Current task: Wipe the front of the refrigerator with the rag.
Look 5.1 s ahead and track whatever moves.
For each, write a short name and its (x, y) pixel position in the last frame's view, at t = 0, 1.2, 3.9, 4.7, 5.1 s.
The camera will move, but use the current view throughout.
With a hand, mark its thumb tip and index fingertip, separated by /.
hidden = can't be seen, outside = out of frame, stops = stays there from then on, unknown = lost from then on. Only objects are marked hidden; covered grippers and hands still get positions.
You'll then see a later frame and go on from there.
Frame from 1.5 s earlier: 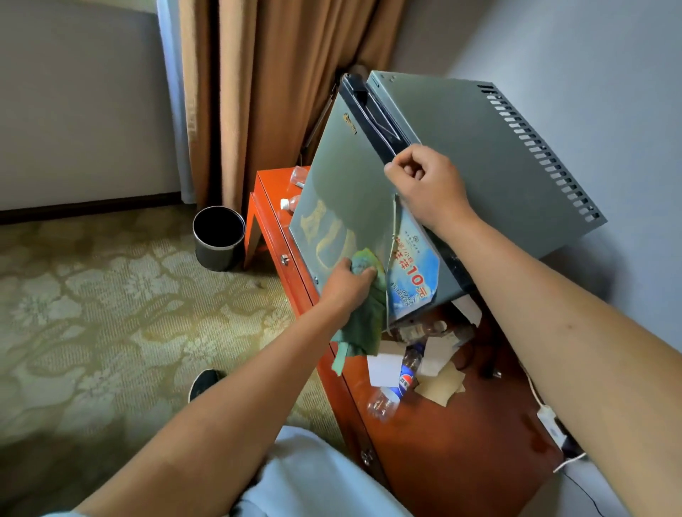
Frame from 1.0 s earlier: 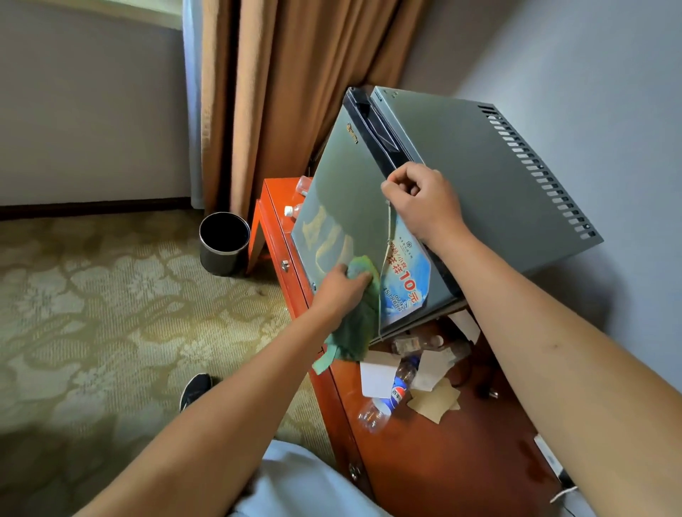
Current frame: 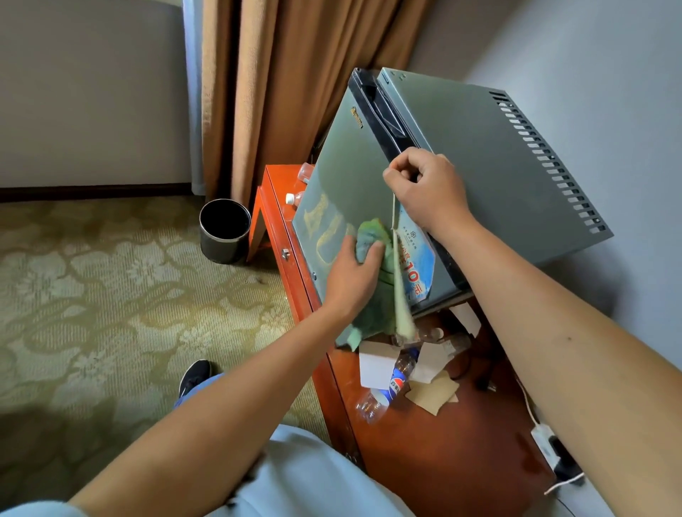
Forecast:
green and yellow rag: (375, 286) (359, 348) (343, 297) (353, 318) (365, 318)
left hand: (380, 242)/(373, 245) (361, 307)/(350, 311) unknown
right hand: (391, 169)/(395, 181) (392, 170)/(391, 179) (361, 344)/(360, 311) (368, 366)/(363, 328) (388, 371)/(382, 332)

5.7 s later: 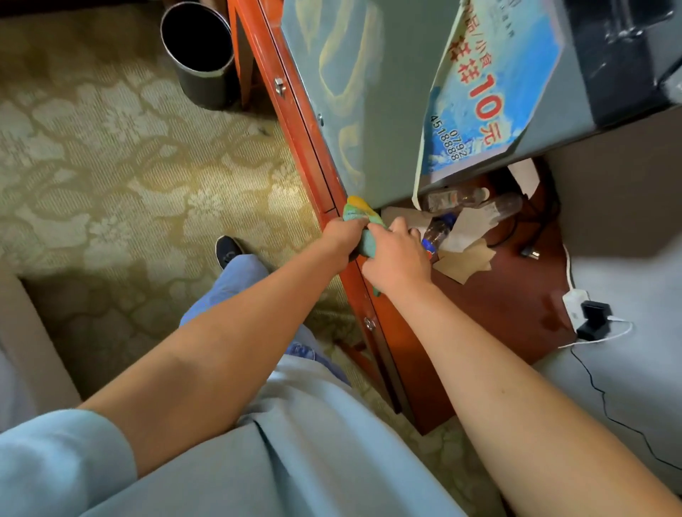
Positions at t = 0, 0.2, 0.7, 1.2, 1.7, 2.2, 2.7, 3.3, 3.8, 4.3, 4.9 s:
green and yellow rag: (364, 224) (365, 205) (358, 204) (348, 198) (348, 169) (337, 183) (336, 185) (346, 167) (357, 101) (365, 108) (372, 113)
left hand: (367, 220)/(363, 224) (358, 195)/(356, 202) (356, 195)/(353, 198) (348, 194)/(345, 198) (346, 168)/(343, 176) (342, 187)/(339, 194) (335, 195)/(333, 198) (351, 173)/(347, 182) (358, 102)/(339, 116) (368, 114)/(349, 130) (374, 118)/(356, 123)
right hand: (372, 258)/(374, 226) (379, 245)/(379, 204) (362, 245)/(371, 209) (339, 238)/(360, 208) (346, 220)/(356, 181) (336, 208)/(346, 170) (331, 207)/(339, 172) (345, 201)/(357, 164) (354, 152)/(367, 107) (365, 158)/(378, 119) (380, 160)/(395, 103)

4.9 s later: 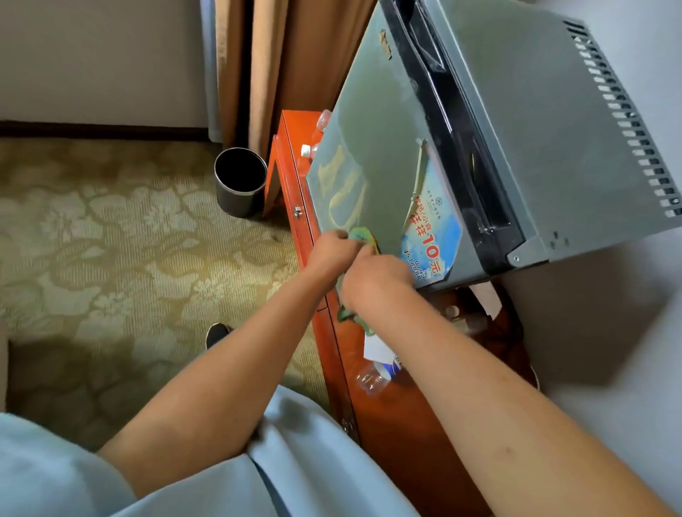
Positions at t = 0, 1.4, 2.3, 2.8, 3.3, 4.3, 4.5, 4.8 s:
green and yellow rag: (361, 243) (350, 231) (343, 232) (344, 172) (344, 161) (337, 255) (335, 226) (337, 262)
left hand: (364, 246)/(350, 248) (358, 227)/(350, 234) (350, 230)/(337, 232) (347, 169)/(337, 178) (344, 155)/(344, 162) (342, 252)/(337, 259) (339, 221)/(339, 229) (342, 258)/(334, 260)
right hand: (364, 274)/(377, 240) (349, 258)/(367, 227) (348, 245)/(361, 220) (343, 196)/(359, 177) (342, 191)/(356, 170) (341, 266)/(353, 245) (336, 245)/(350, 227) (341, 272)/(352, 251)

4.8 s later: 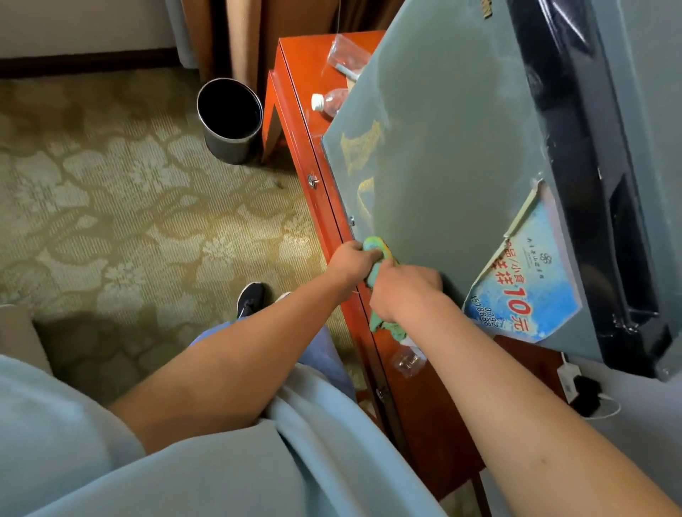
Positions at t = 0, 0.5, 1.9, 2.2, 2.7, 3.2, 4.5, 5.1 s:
green and yellow rag: (376, 267) (370, 257) (367, 296) (352, 250) (353, 251) (364, 246) (362, 190) (382, 128)
left hand: (378, 254)/(371, 260) (369, 246)/(363, 255) (367, 280)/(363, 289) (353, 244)/(348, 251) (353, 245)/(347, 248) (366, 239)/(360, 244) (362, 174)/(351, 181) (382, 102)/(370, 117)
right hand: (387, 290)/(395, 256) (380, 280)/(390, 251) (374, 312)/(383, 290) (355, 270)/(367, 247) (358, 271)/(367, 247) (374, 264)/(386, 241) (361, 213)/(382, 193) (380, 161)/(403, 129)

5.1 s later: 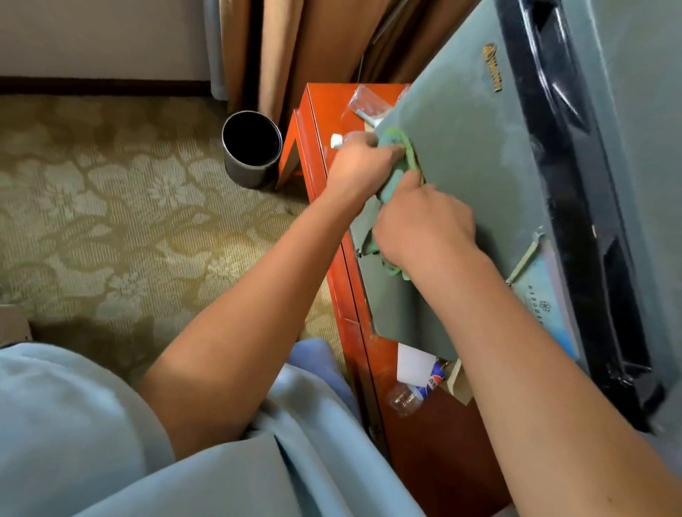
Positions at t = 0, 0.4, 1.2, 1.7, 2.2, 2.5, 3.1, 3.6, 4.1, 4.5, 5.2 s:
green and yellow rag: (396, 174) (383, 260) (415, 197) (398, 222) (388, 229) (438, 109) (446, 93) (422, 117) (387, 191) (390, 140) (371, 200)
left hand: (398, 151)/(386, 163) (386, 243)/(375, 250) (421, 167)/(406, 182) (402, 199)/(393, 210) (388, 211)/(380, 223) (430, 86)/(412, 100) (442, 59)/(422, 78) (426, 76)/(419, 94) (390, 163)/(377, 181) (385, 115)/(386, 132) (369, 187)/(367, 204)
right hand: (393, 203)/(416, 177) (390, 282)/(405, 253) (426, 225)/(446, 188) (410, 256)/(426, 212) (403, 266)/(407, 224) (452, 159)/(465, 116) (452, 137)/(478, 101) (424, 151)/(445, 130) (395, 208)/(408, 189) (386, 161)/(403, 141) (378, 216)/(387, 200)

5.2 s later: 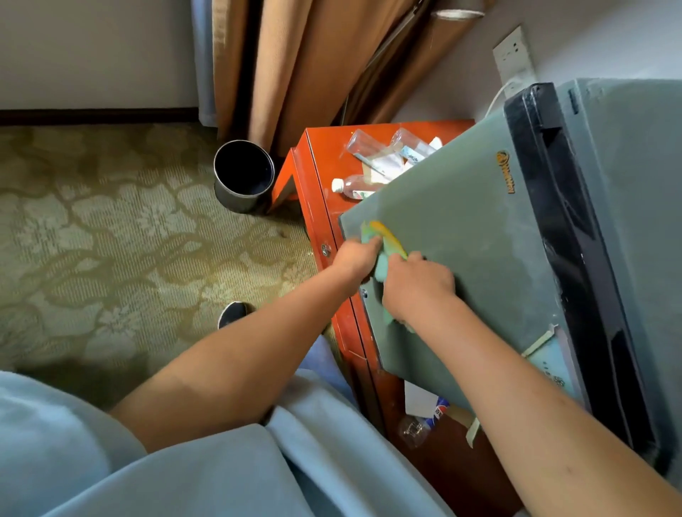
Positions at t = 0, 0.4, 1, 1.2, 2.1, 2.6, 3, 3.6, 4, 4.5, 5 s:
green and yellow rag: (383, 256) (384, 197) (376, 217) (381, 279) (368, 282) (375, 326) (374, 326) (359, 290) (356, 283) (359, 296) (363, 282)
left hand: (378, 239)/(376, 254) (380, 179)/(377, 186) (374, 205)/(377, 212) (377, 269)/(377, 279) (367, 267)/(364, 274) (375, 314)/(371, 321) (374, 316)/(371, 325) (356, 285)/(353, 292) (353, 278)/(351, 285) (359, 290)/(354, 297) (365, 274)/(360, 279)
right hand: (395, 279)/(400, 260) (384, 231)/(399, 204) (384, 251)/(391, 222) (391, 309)/(394, 285) (380, 302)/(385, 274) (390, 347)/(393, 316) (387, 340)/(390, 318) (368, 310)/(374, 291) (362, 297)/(365, 286) (364, 309)/(369, 294) (366, 299)/(377, 279)

